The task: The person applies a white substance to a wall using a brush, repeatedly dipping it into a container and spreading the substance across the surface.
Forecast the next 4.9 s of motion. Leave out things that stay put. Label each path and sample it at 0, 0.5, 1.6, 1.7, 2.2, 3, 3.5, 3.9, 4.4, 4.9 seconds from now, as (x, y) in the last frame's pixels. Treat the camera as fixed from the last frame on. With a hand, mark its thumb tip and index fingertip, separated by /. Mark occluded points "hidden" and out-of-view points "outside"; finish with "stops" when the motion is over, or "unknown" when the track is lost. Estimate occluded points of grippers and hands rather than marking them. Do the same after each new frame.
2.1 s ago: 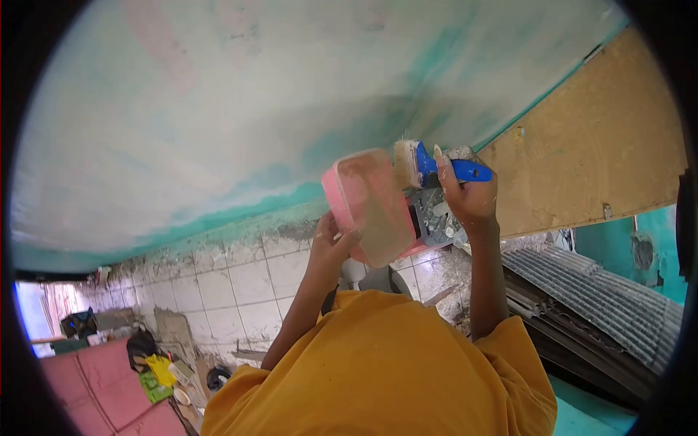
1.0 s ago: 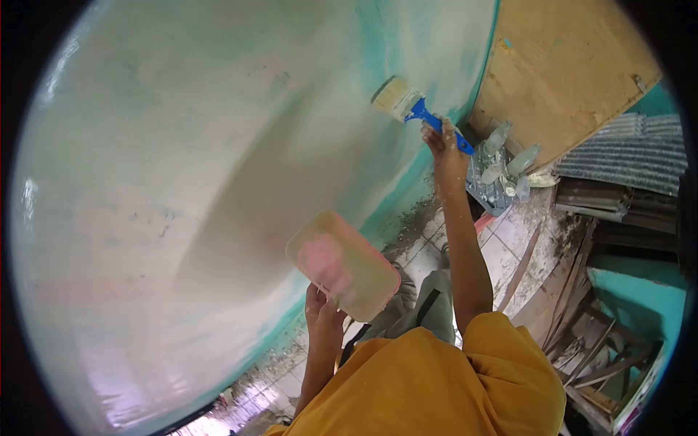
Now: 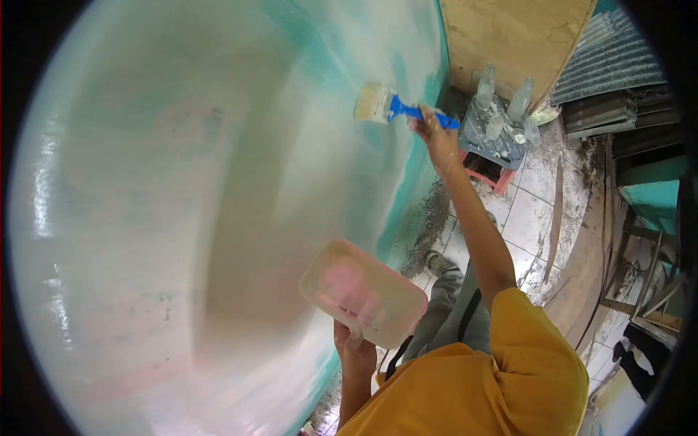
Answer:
blue-handled paintbrush: (399, 108) (417, 156) (405, 121) (399, 102) (420, 147) (418, 147) (403, 93) (416, 149) (378, 96) (393, 143)
pink rectangular plastic container: (363, 293) (380, 290) (390, 289) (390, 290) (388, 288) (400, 279) (424, 273) (406, 292) (399, 311) (393, 321)
left hand: (361, 329)/(347, 294) (375, 315)/(363, 294) (383, 311)/(375, 292) (381, 314)/(375, 295) (381, 313)/(374, 292) (386, 301)/(387, 287) (429, 301)/(412, 283) (408, 318)/(393, 302) (401, 338)/(387, 318) (397, 347)/(383, 327)
right hand: (426, 110)/(417, 109) (427, 153)/(424, 157) (416, 119)/(413, 121) (419, 99)/(413, 102) (430, 141)/(426, 145) (428, 144)/(425, 147) (431, 98)/(424, 93) (424, 145)/(422, 147) (409, 100)/(401, 95) (405, 139)/(402, 139)

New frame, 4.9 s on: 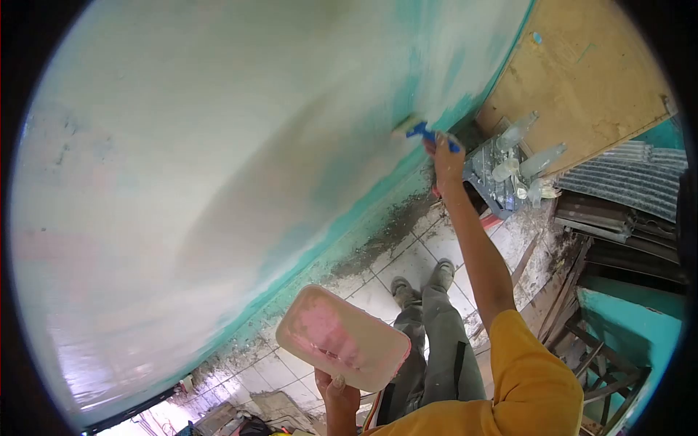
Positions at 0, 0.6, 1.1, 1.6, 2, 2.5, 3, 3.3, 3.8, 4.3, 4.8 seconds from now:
blue-handled paintbrush: (421, 131) (423, 126) (408, 153) (405, 123) (398, 172) (393, 137) (389, 158) (390, 113) (392, 176) (371, 104) (384, 177)
pink rectangular plastic container: (344, 338) (345, 340) (345, 339) (342, 339) (348, 342) (344, 344) (339, 348) (336, 345) (344, 349) (352, 355) (343, 364)
left hand: (343, 375)/(325, 338) (345, 376)/(326, 340) (345, 373)/(326, 341) (337, 371)/(327, 342) (350, 376)/(332, 344) (345, 379)/(329, 346) (339, 383)/(323, 353) (338, 376)/(322, 350) (346, 379)/(329, 356) (355, 389)/(337, 365) (344, 393)/(329, 373)
right hand: (438, 133)/(432, 132) (446, 141)/(437, 136) (420, 156)/(416, 154) (430, 142)/(420, 135) (410, 174)/(405, 173) (418, 154)/(409, 147) (403, 163)/(399, 159) (421, 134)/(410, 124) (404, 178)/(399, 179) (406, 119)/(390, 116) (395, 179)/(393, 179)

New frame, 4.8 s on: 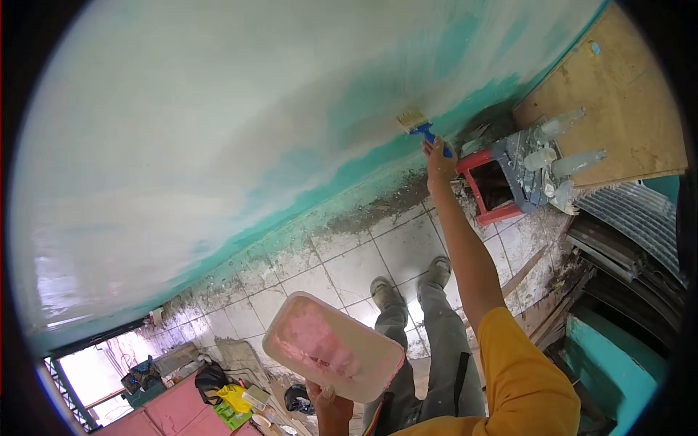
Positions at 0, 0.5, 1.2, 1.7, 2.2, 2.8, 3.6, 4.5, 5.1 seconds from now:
blue-handled paintbrush: (424, 131) (431, 60) (420, 41) (413, 144) (533, 231) hidden hidden hidden hidden
pink rectangular plastic container: (334, 347) (314, 337) (304, 338) (298, 342) (320, 350) (607, 362) (628, 398) (536, 296) (228, 91)
left hand: (331, 387)/(312, 353) (306, 379)/(297, 340) (294, 377)/(286, 341) (291, 381)/(281, 346) (308, 406)/(296, 346) outside/(534, 372) unknown
right hand: (438, 136)/(433, 136) (462, 88)/(451, 79) (454, 73)/(440, 67) (430, 150)/(425, 148) (561, 237)/(550, 235) unknown

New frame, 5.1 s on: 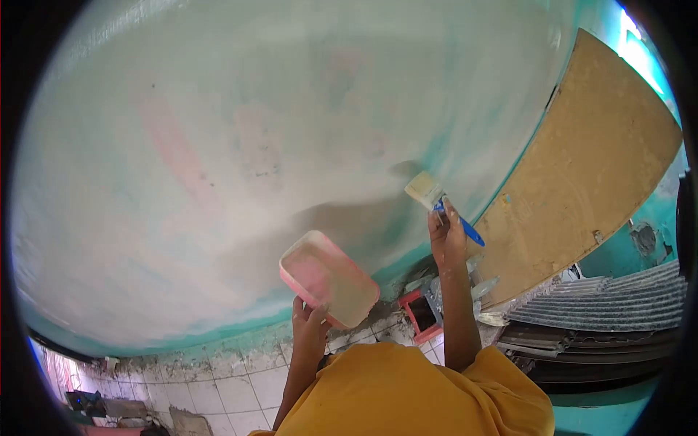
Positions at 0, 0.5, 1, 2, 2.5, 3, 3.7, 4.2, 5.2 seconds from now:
blue-handled paintbrush: (442, 206) (509, 72) (458, 127) outside (450, 113) outside outside hidden (345, 98)
pink rectangular plastic container: (329, 279) (373, 256) (403, 267) (403, 273) (396, 283) (393, 288) (377, 291) (370, 296) (365, 301)
left hand: (324, 304)/(313, 288) (374, 282)/(356, 266) (410, 290)/(389, 279) (412, 296)/(390, 288) (403, 307)/(382, 299) (403, 311)/(382, 302) (385, 316)/(365, 307) (375, 319)/(356, 310) (369, 325)/(359, 313)
right hand: (451, 207)/(444, 200) (504, 65)/(501, 57) (461, 130)/(452, 118) outside (457, 117)/(447, 112) outside outside unknown

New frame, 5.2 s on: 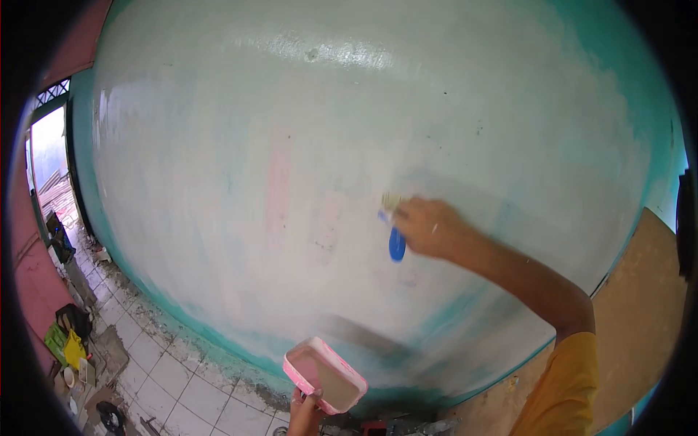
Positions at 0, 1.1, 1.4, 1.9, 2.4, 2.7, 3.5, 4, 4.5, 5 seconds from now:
blue-handled paintbrush: (394, 223) (380, 17) (319, 186) (327, 44) (317, 21) (278, 135) (245, 170) (261, 26) (240, 174) (252, 267)
pink rectangular plastic container: (325, 375) (253, 344) (240, 340) (237, 335) (230, 340) (221, 342) (224, 345) (214, 331) (187, 318) (187, 323)
left hand: (313, 390)/(314, 381) (241, 358)/(244, 350) (226, 351)/(231, 346) (229, 357)/(229, 340) (214, 349)/(221, 344) (206, 350)/(216, 345) (213, 358)/(217, 352) (201, 341)/(206, 337) (172, 325)/(182, 323) (169, 328)/(181, 326)
right hand: (406, 229)/(401, 223) (369, 27)/(387, 18) (333, 189)/(325, 185) (336, 47)/(338, 40) (309, 28)/(328, 18) (289, 137)/(285, 132) (253, 167)/(249, 164) (260, 32)/(272, 22) (240, 176)/(246, 175) (256, 270)/(250, 257)

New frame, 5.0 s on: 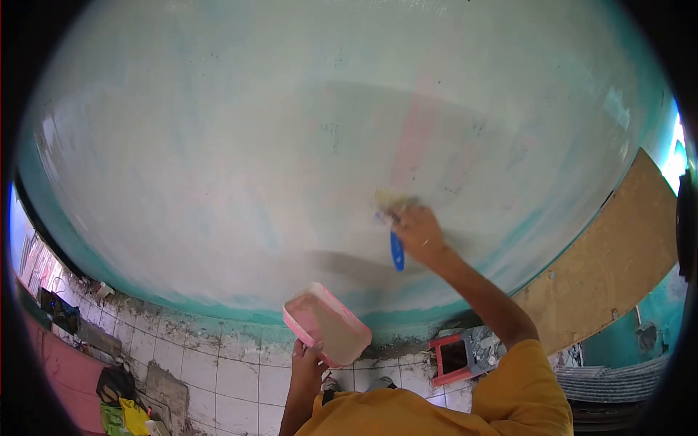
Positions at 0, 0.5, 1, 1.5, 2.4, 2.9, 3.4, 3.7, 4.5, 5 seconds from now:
blue-handled paintbrush: (394, 227) (446, 96) (387, 218) (419, 19) (330, 166) outside (326, 91) (354, 128) (322, 228) (351, 293)
pink rectangular plastic container: (327, 325) (328, 319) (320, 316) (319, 313) (304, 318) (299, 324) (296, 332) (300, 338) (303, 352) (296, 361)
left hand: (318, 345)/(313, 332) (320, 339)/(314, 327) (309, 333)/(306, 324) (309, 332)/(306, 322) (296, 338)/(295, 327) (292, 342)/(291, 333) (289, 353)/(285, 340) (292, 357)/(290, 345) (299, 375)/(292, 361) (297, 386)/(285, 369)
right hand: (400, 229)/(388, 217) (448, 101)/(444, 84) (391, 224)/(383, 210) (435, 27)/(423, 12) (339, 169)/(333, 163) (352, 5)/outside (328, 99)/(337, 88) (364, 127)/(355, 117) (328, 229)/(313, 215) (344, 297)/(342, 286)

